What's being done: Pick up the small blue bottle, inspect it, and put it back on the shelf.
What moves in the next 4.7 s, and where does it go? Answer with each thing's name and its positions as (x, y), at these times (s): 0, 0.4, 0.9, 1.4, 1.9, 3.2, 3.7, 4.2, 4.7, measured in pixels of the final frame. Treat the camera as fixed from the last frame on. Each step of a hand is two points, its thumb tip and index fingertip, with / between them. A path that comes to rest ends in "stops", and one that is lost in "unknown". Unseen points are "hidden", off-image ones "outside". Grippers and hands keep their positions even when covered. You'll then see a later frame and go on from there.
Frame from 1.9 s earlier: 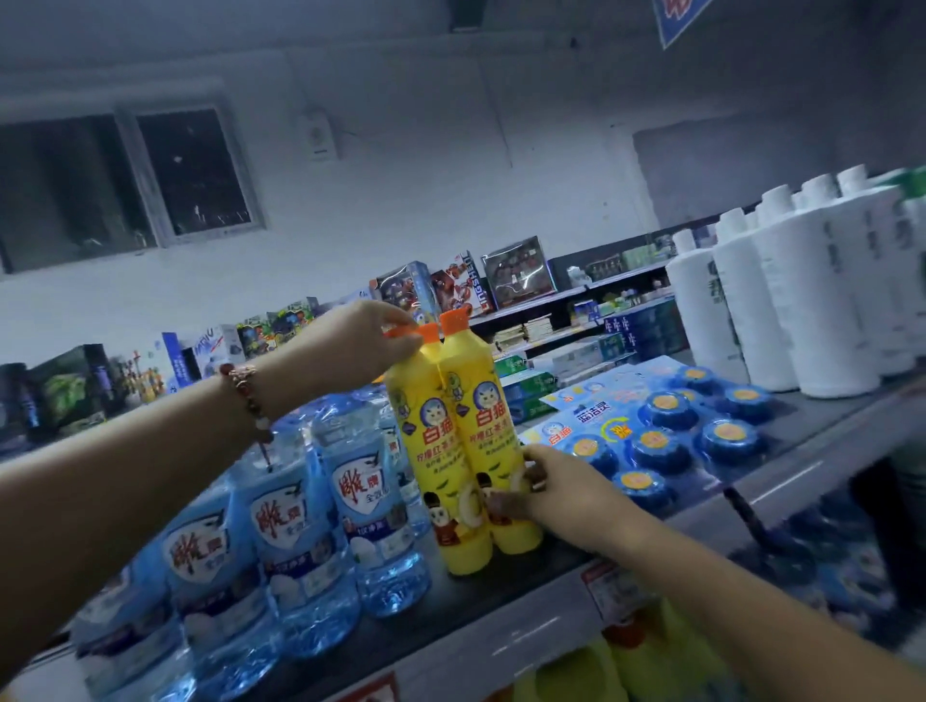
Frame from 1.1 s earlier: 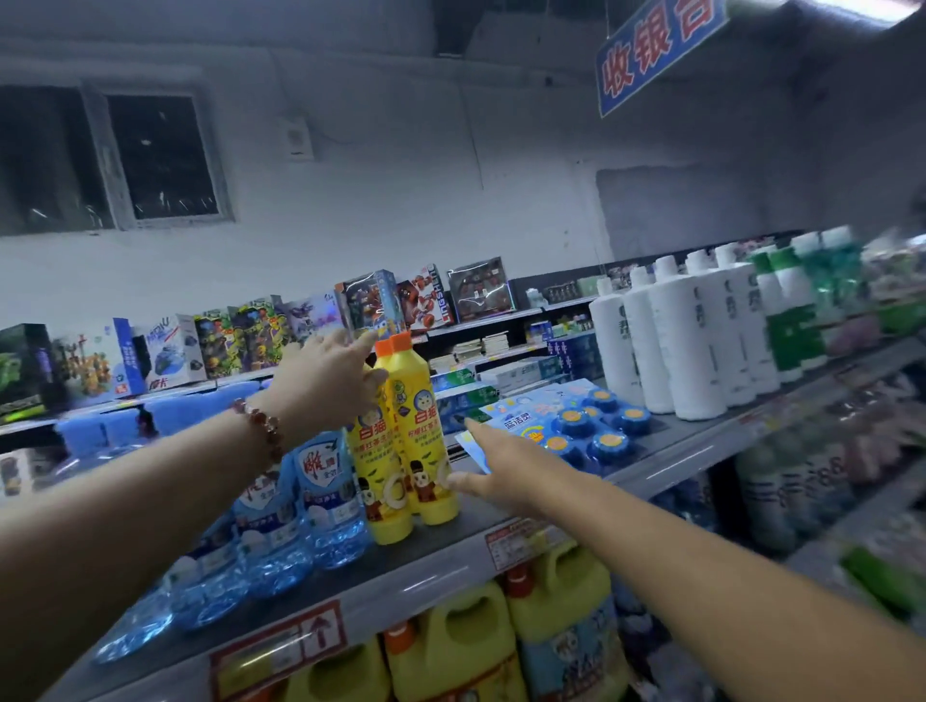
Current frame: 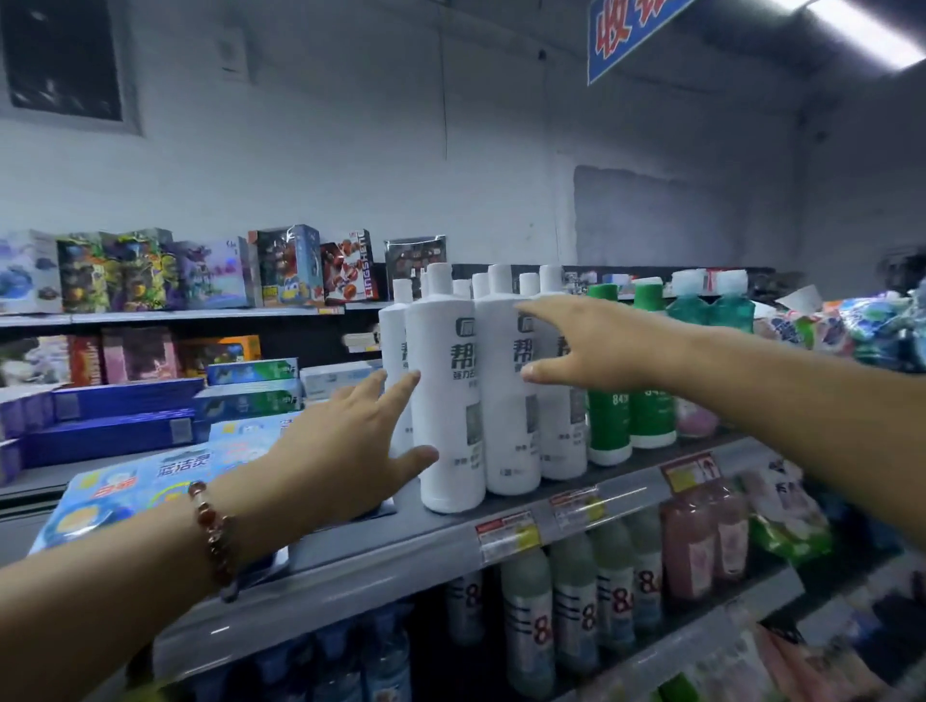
left hand: (437, 447)/(419, 359) (472, 465)/(409, 362) (462, 462)/(417, 361) (467, 467)/(424, 371) (647, 357)/(604, 288) (621, 341)/(602, 285) (686, 328)/(669, 264) (753, 351)/(734, 289) (724, 366)/(717, 307)
right hand: (519, 373)/(512, 301) (489, 337)/(485, 254) (482, 322)/(484, 282) (560, 331)/(545, 289) (630, 300)/(605, 248) (640, 312)/(626, 275) (706, 307)/(685, 261) (738, 321)/(744, 322) (736, 324)/(737, 316)

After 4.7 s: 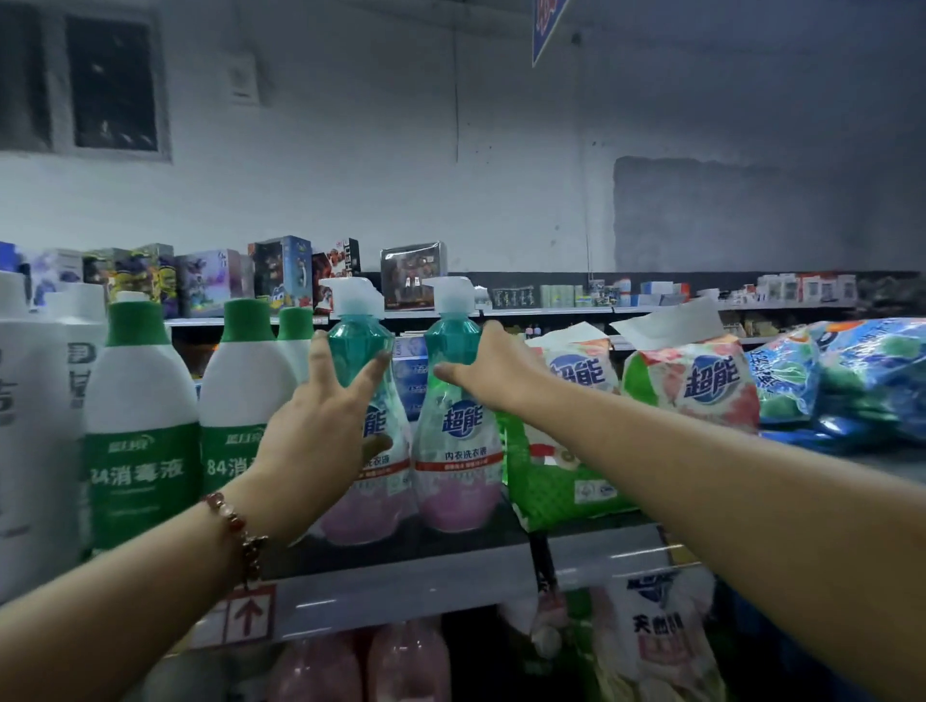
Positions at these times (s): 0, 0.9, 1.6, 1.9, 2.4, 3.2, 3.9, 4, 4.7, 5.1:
left hand: (393, 433)/(384, 336) (603, 532)/(574, 414) (917, 612)/(846, 494) outside/(816, 523) outside/(551, 692) outside outside outside outside outside
right hand: (435, 364)/(482, 348) (704, 521)/(681, 417) outside outside/(919, 508) outside/(708, 626) outside outside/(449, 674) outside/(447, 672) outside outside

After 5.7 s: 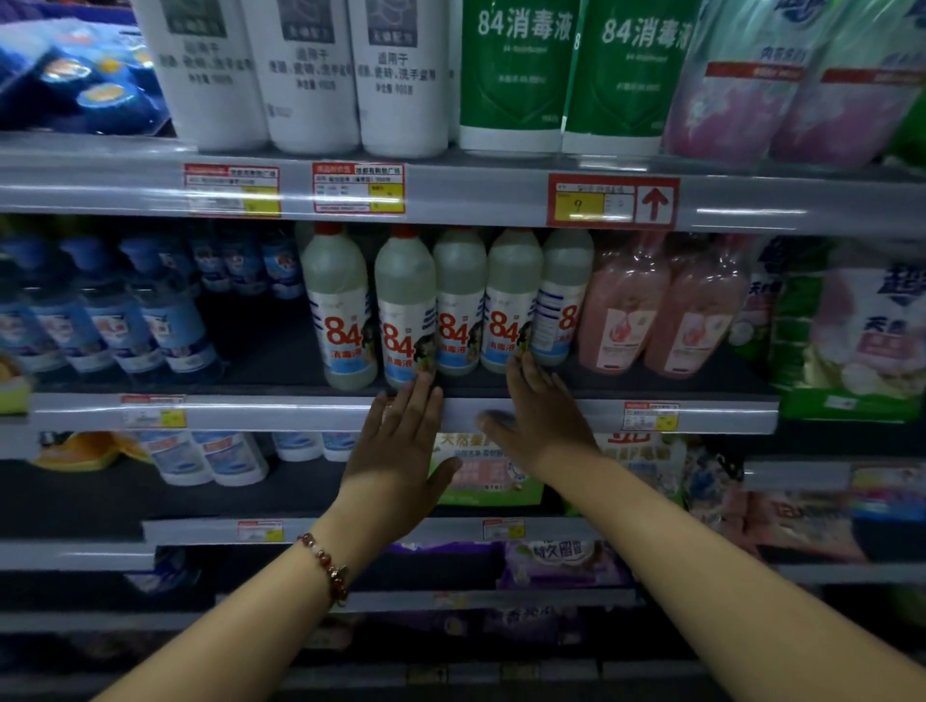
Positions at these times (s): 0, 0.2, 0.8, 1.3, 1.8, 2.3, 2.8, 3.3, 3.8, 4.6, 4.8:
left hand: (459, 453)/(435, 382) (458, 434)/(430, 365) (431, 415)/(407, 352) (380, 411)/(351, 352) (391, 410)/(352, 349) (448, 426)/(437, 361) (481, 418)/(461, 357) (468, 424)/(444, 361) (248, 443)/(224, 373) outside outside
right hand: (477, 409)/(513, 349) (473, 407)/(509, 346) (412, 414)/(436, 363) (373, 408)/(384, 363) (405, 411)/(422, 361) (458, 393)/(476, 348) (516, 382)/(545, 342) (500, 397)/(523, 353) (301, 432)/(316, 366) outside outside

